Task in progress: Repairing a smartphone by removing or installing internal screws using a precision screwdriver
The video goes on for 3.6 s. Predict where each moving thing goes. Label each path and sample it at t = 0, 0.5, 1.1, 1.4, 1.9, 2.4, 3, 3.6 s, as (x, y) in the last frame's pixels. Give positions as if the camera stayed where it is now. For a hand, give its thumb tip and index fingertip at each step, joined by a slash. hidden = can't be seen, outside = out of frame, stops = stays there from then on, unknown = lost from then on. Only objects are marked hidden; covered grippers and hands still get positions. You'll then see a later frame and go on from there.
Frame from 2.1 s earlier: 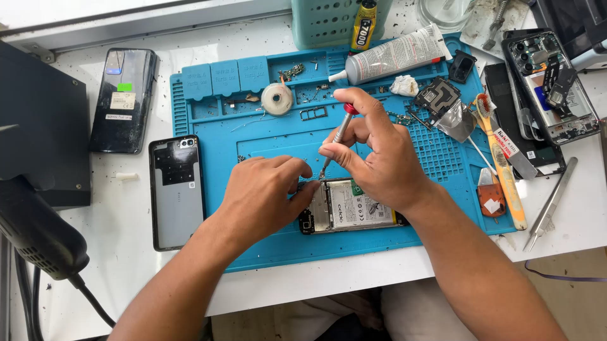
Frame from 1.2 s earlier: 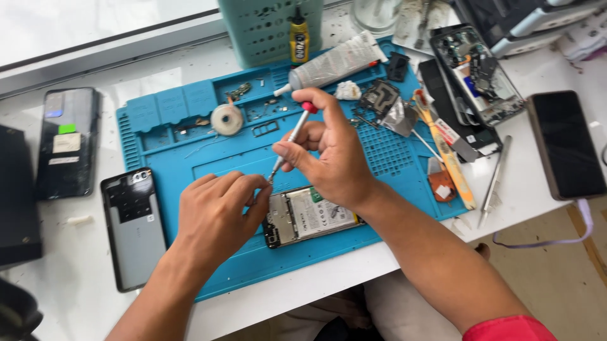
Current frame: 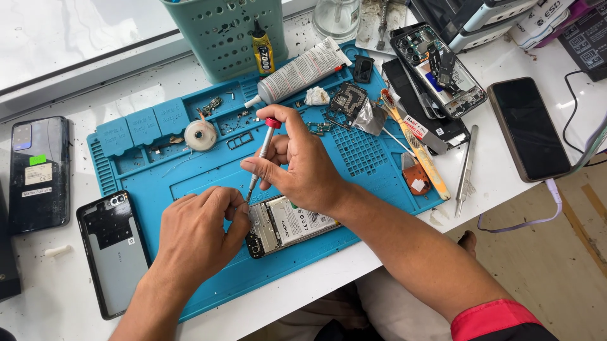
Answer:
silver precision screwdriver with red cap: (262, 157) (260, 159) (266, 151) (271, 142) (268, 144) (269, 144) (266, 149) (262, 148)
left hand: (242, 208)/(235, 213) (235, 207)/(232, 216) (237, 201)/(229, 207) (232, 192)/(235, 188) (227, 191)/(236, 185) (227, 191)/(237, 186) (229, 186)/(233, 191) (220, 184)/(229, 188)
right hand: (243, 167)/(256, 119) (243, 167)/(255, 120) (250, 157)/(264, 109) (257, 150)/(277, 101) (256, 149)/(279, 102) (254, 150)/(279, 102) (257, 158)/(278, 102) (253, 164)/(276, 102)

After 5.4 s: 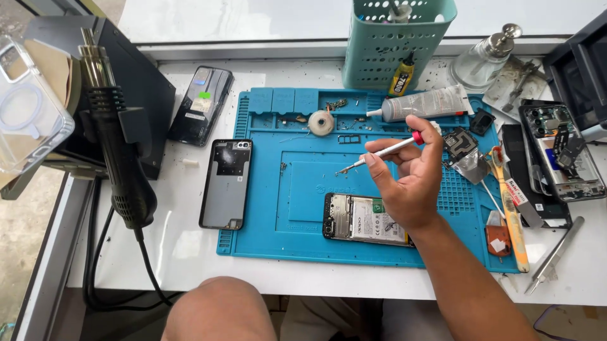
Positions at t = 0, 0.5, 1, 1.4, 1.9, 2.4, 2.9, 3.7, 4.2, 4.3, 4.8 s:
silver precision screwdriver with red cap: (380, 153) (382, 154) (382, 156) (375, 162) (362, 179) (353, 184) (350, 184) (344, 186) (343, 184) (343, 182) (338, 188)
right hand: (370, 160)/(411, 118) (370, 159)/(410, 119) (369, 159)/(410, 120) (365, 164)/(400, 131) (356, 178)/(377, 141) (341, 188)/(358, 152) (339, 189)/(352, 156) (337, 196)/(344, 167) (334, 194)/(344, 163) (338, 190)/(342, 158) (337, 193)/(337, 164)

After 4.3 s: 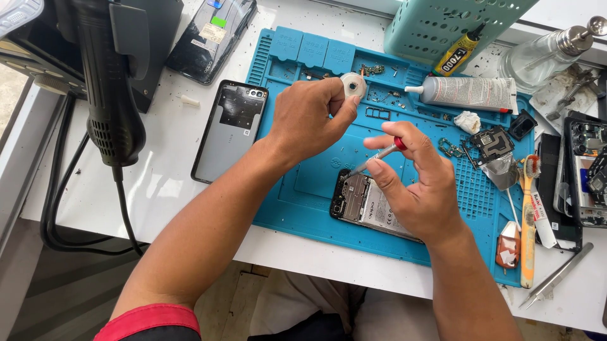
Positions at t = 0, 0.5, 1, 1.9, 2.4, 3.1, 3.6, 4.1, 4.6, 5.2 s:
silver precision screwdriver with red cap: (377, 157) (371, 163) (368, 162) (370, 162) (372, 162) (366, 162) (367, 162) (385, 151) (427, 132) (422, 136)
left hand: (354, 102)/(334, 115) (360, 106)/(334, 119) (362, 110)/(335, 122) (362, 112)/(336, 123) (362, 110)/(336, 123) (360, 103)/(338, 122) (360, 104)/(338, 123) (367, 114)/(344, 128) (378, 141)/(371, 148) (375, 145)/(369, 150)
right hand: (369, 166)/(384, 129) (368, 168)/(377, 134) (364, 172)/(371, 136) (353, 173)/(372, 140) (358, 170)/(371, 134) (356, 169)/(363, 133) (354, 168)/(366, 130) (368, 158)/(394, 119) (407, 134)/(454, 99) (402, 138)/(448, 102)

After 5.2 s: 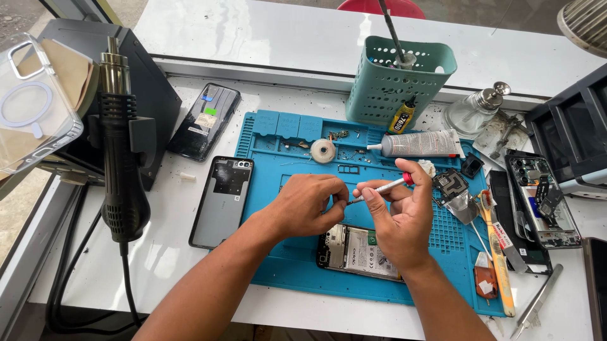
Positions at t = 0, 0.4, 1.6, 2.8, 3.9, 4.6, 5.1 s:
silver precision screwdriver with red cap: (381, 189) (388, 189) (393, 191) (409, 189) stops
left hand: (346, 201)/(342, 205) (349, 197)/(346, 201) (349, 188)/(345, 190) (354, 196)/(354, 200) (355, 193)/(355, 202) stops
right hand: (366, 193)/(396, 161) (374, 191)/(406, 160) (380, 193)/(416, 163) (399, 189)/(445, 165) stops

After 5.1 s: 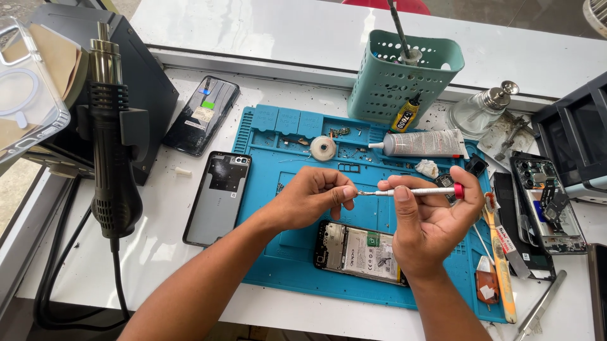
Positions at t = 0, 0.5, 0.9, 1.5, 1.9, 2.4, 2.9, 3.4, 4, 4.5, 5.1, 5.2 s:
silver precision screwdriver with red cap: (413, 192) (413, 191) (414, 190) (416, 192) (409, 193) (346, 233) (338, 236) (332, 241) (332, 235) (330, 239) (328, 232) (329, 232)
left hand: (355, 190)/(355, 201) (355, 191)/(356, 202) (356, 191)/(355, 199) (353, 191)/(358, 199) (341, 171)/(350, 183) (313, 146)/(319, 161) (314, 145)/(320, 162) (318, 150)/(321, 161) (320, 152)/(325, 164) (322, 153)/(327, 164) stops
right hand: (400, 191)/(453, 169) (404, 188)/(449, 174) (405, 187)/(449, 175) (408, 187)/(452, 174) (402, 191)/(445, 173) (339, 239)/(352, 205) (332, 243)/(341, 211) (327, 250)/(333, 216) (325, 250)/(327, 207) (325, 254)/(324, 212) (323, 245)/(324, 203) (320, 246)/(324, 208)

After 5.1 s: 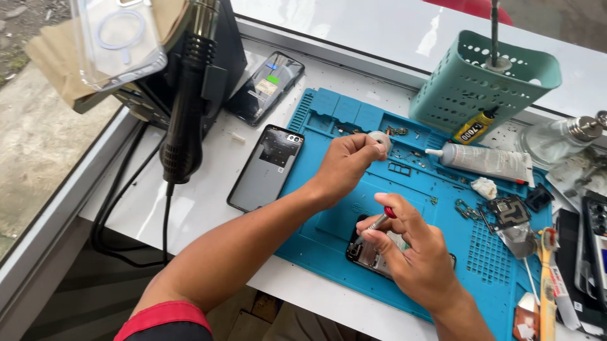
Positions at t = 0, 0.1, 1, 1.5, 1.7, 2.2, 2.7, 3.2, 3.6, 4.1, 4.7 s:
right hand: (368, 236)/(378, 196) (364, 236)/(377, 199) (371, 238)/(380, 199) (361, 242)/(375, 208) (365, 245)/(374, 208) (360, 244)/(377, 206) (369, 239)/(376, 206) (370, 239)/(378, 207) (366, 242)/(380, 211) (366, 244)/(381, 215) (370, 240)/(379, 210)

